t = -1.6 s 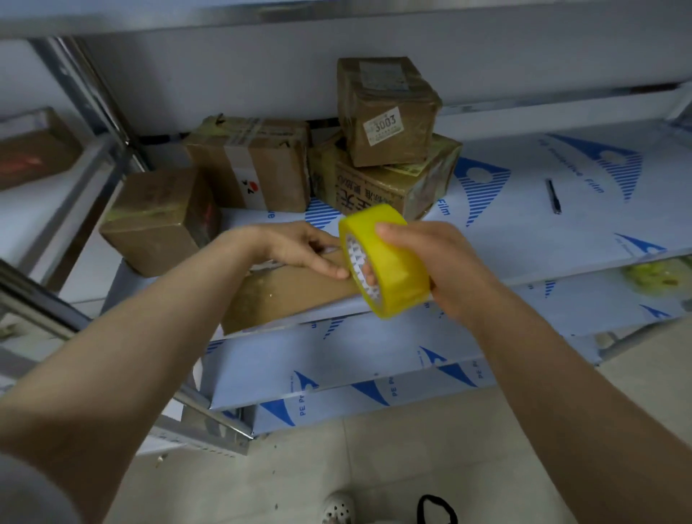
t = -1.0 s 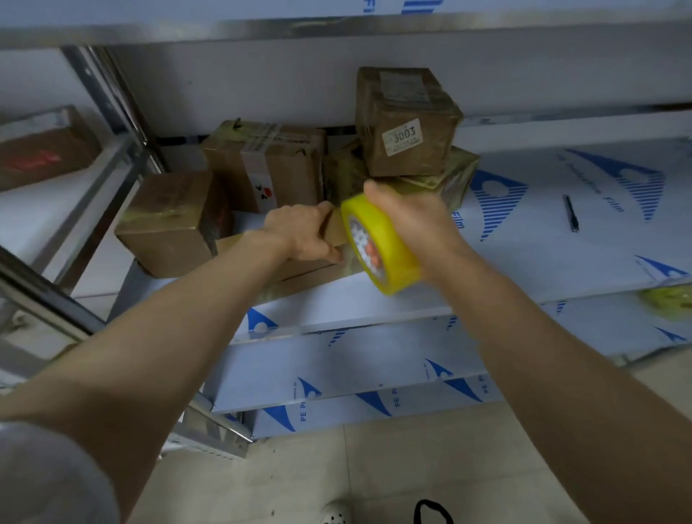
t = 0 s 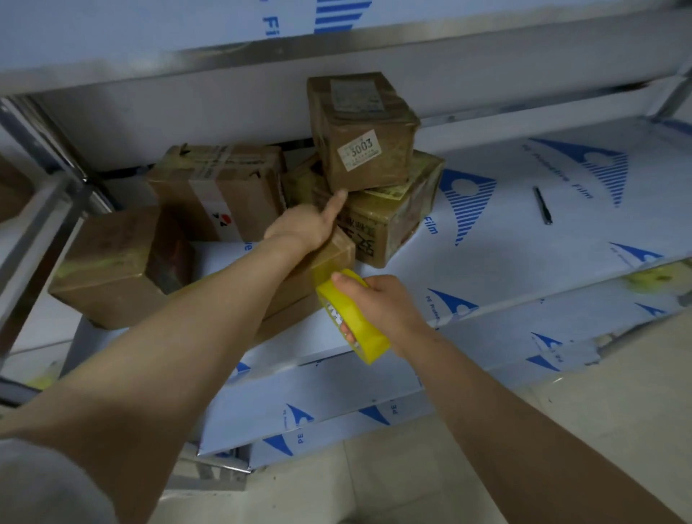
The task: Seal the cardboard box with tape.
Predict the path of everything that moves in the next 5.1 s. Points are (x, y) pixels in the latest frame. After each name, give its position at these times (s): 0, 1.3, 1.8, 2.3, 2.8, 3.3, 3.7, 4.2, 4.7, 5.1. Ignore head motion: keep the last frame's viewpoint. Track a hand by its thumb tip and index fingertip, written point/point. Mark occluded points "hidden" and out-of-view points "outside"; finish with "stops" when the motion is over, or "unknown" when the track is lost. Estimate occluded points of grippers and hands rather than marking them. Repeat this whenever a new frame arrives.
flat cardboard box with shipping label: (294, 287) (303, 324) (300, 317) (305, 319) (313, 308) (292, 313) (296, 316) (291, 313) (312, 335) (291, 297)
yellow tape roll: (353, 317) (346, 263) (384, 339) (394, 398) (385, 383) (386, 382) (387, 383) (383, 382) (395, 382) (362, 264)
left hand: (348, 201)/(320, 232) (341, 316)/(319, 249) (349, 332)/(314, 247) (348, 301)/(325, 255) (360, 233)/(339, 259) (394, 271)/(348, 238) (413, 302)/(364, 254) (402, 290)/(359, 247) (369, 328)/(372, 264) (323, 240)/(325, 242)
right hand: (330, 273)/(343, 303) (324, 211)/(325, 244) (361, 301)/(369, 328) (373, 366)/(394, 390) (375, 362)/(399, 396) (366, 345)/(381, 378) (375, 349)/(377, 372) (373, 349)/(373, 370) (375, 352)/(377, 364) (343, 203)/(351, 234)

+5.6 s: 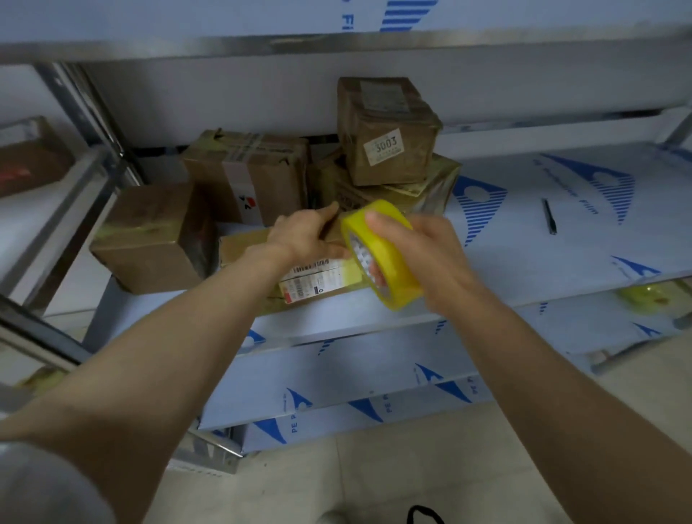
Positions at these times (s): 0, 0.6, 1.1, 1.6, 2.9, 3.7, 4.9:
flat cardboard box with shipping label: (301, 272) (314, 270) (321, 272) (318, 271) (320, 304) (322, 296) (333, 289)
yellow tape roll: (382, 254) (379, 290) (380, 287) (380, 286) (366, 239) (424, 351) (408, 349)
left hand: (351, 248)/(337, 200) (403, 206)/(369, 223) (395, 200)/(364, 219) (401, 202)/(367, 222) (364, 313)/(336, 234) (362, 315)/(353, 234) (384, 225)/(356, 219)
right hand: (370, 214)/(377, 244) (384, 253)/(379, 278) (388, 254)/(386, 275) (387, 252)/(383, 275) (356, 220)/(349, 239) (411, 320)/(416, 350) (400, 313)/(404, 349)

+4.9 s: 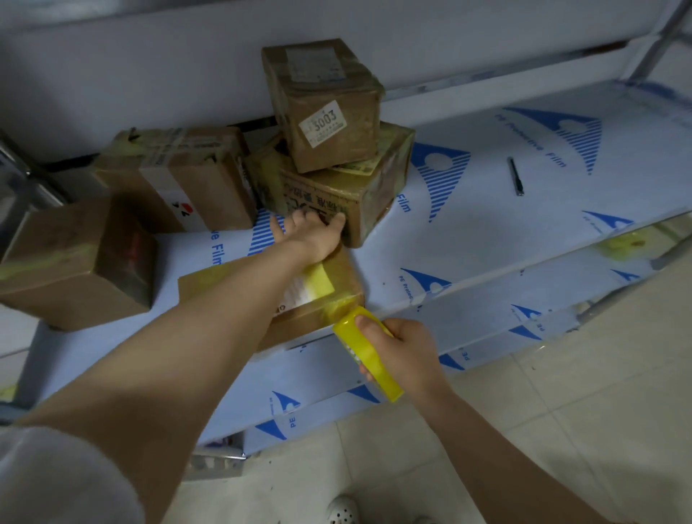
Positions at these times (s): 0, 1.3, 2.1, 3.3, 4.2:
flat cardboard box with shipping label: (290, 292) (257, 318) (250, 336) (276, 316) (268, 310)
yellow tape roll: (369, 353) (364, 360) (332, 261) (353, 340) (351, 327)
left hand: (334, 214)/(305, 210) (321, 353)/(319, 264) (295, 326)/(300, 250) (345, 209)/(315, 229) (357, 228)/(354, 212)
right hand: (356, 315)/(365, 354) (357, 313)/(360, 346) (308, 215)/(310, 232) (354, 295)/(353, 325) (351, 282)/(353, 319)

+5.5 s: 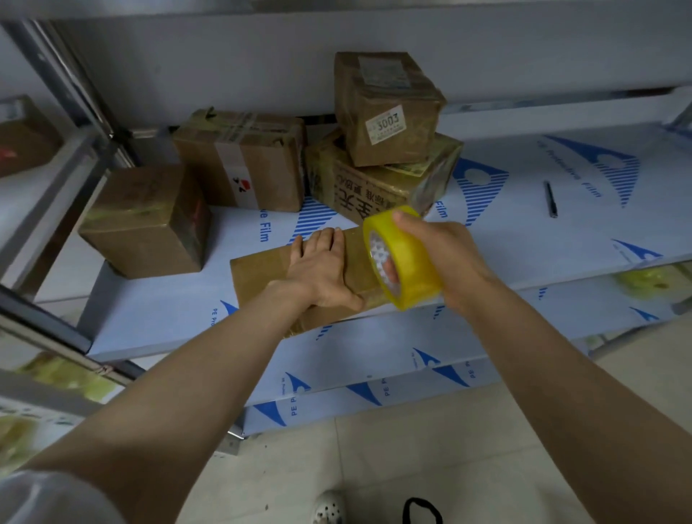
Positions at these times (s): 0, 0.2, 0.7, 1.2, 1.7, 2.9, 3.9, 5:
flat cardboard box with shipping label: (314, 279) (317, 278) (321, 285) (319, 281) (312, 281) (296, 263) (290, 248) (317, 284)
yellow tape roll: (400, 257) (435, 309) (411, 345) (405, 340) (408, 340) (384, 209) (386, 266) (372, 214)
left hand: (363, 302)/(338, 224) (364, 303)/(342, 224) (388, 276)/(339, 226) (380, 209)/(362, 227) (422, 270)/(390, 245) (352, 244)/(342, 188) (376, 177)/(351, 206) (361, 303)/(341, 223)
right hand: (393, 214)/(403, 235) (421, 266)/(420, 295) (411, 311)/(410, 338) (404, 309)/(411, 338) (402, 300)/(405, 327) (385, 155)/(385, 179) (390, 228)/(385, 254) (359, 170)/(360, 199)

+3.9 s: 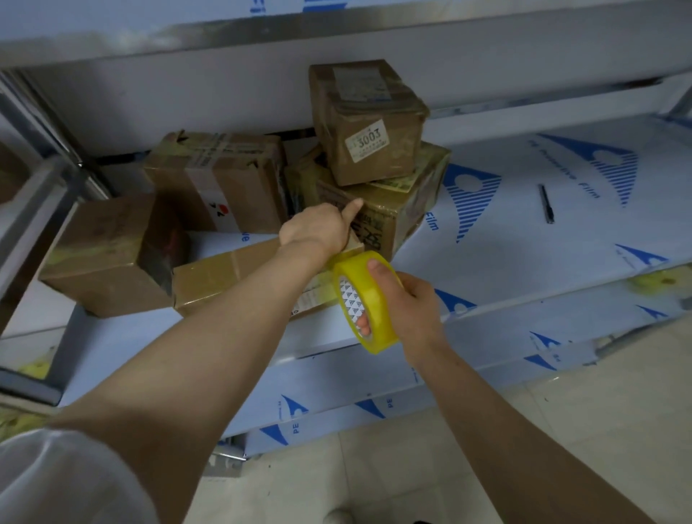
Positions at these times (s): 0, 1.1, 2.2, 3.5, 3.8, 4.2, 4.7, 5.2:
flat cardboard box with shipping label: (268, 279) (301, 314) (294, 295) (292, 297) (290, 296) (289, 292) (277, 276) (273, 269)
yellow tape roll: (367, 301) (351, 243) (383, 372) (377, 375) (375, 370) (374, 370) (367, 330) (365, 326)
left hand: (356, 198)/(333, 228) (347, 334)/(323, 247) (379, 240)/(349, 242) (378, 318)/(366, 248) (374, 317)/(360, 258) (372, 314)/(364, 258) (345, 281)/(351, 240) (334, 286)/(344, 242)
right hand: (369, 260)/(365, 289) (331, 200)/(334, 229) (381, 338)/(375, 367) (375, 355)/(363, 364) (373, 344)/(362, 363) (360, 355)/(358, 361) (357, 307)/(359, 314) (369, 295)/(368, 311)

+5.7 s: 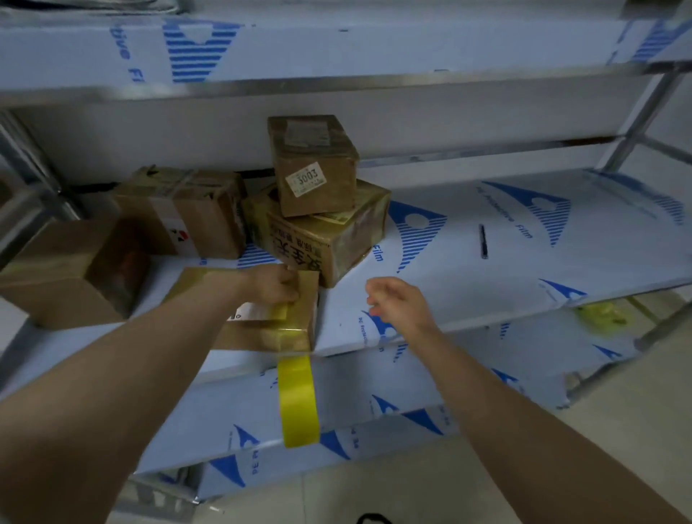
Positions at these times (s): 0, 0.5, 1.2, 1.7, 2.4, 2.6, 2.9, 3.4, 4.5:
yellow tape roll: (297, 400) (297, 400) (297, 400) (297, 400) (298, 409) (297, 408) (286, 420) stops
slim utility knife: (483, 241) (483, 241) (457, 226) (313, 268) (301, 258) (295, 261) (259, 288) (285, 265) (311, 337)
left hand: (295, 290)/(292, 277) (296, 286)/(292, 270) (287, 286)/(286, 272) (266, 299)/(260, 257) (305, 359)/(287, 385) (306, 359)/(286, 363) (290, 354)/(286, 363) (280, 355)/(285, 359) (279, 358)/(280, 360)
right hand: (368, 282)/(366, 287) (470, 260)/(472, 242) (441, 255)/(443, 251) (297, 283)/(293, 285) (292, 288)/(286, 291) (285, 292)/(286, 289) (290, 315)/(277, 296) (285, 289)/(282, 275) (313, 334)/(305, 328)

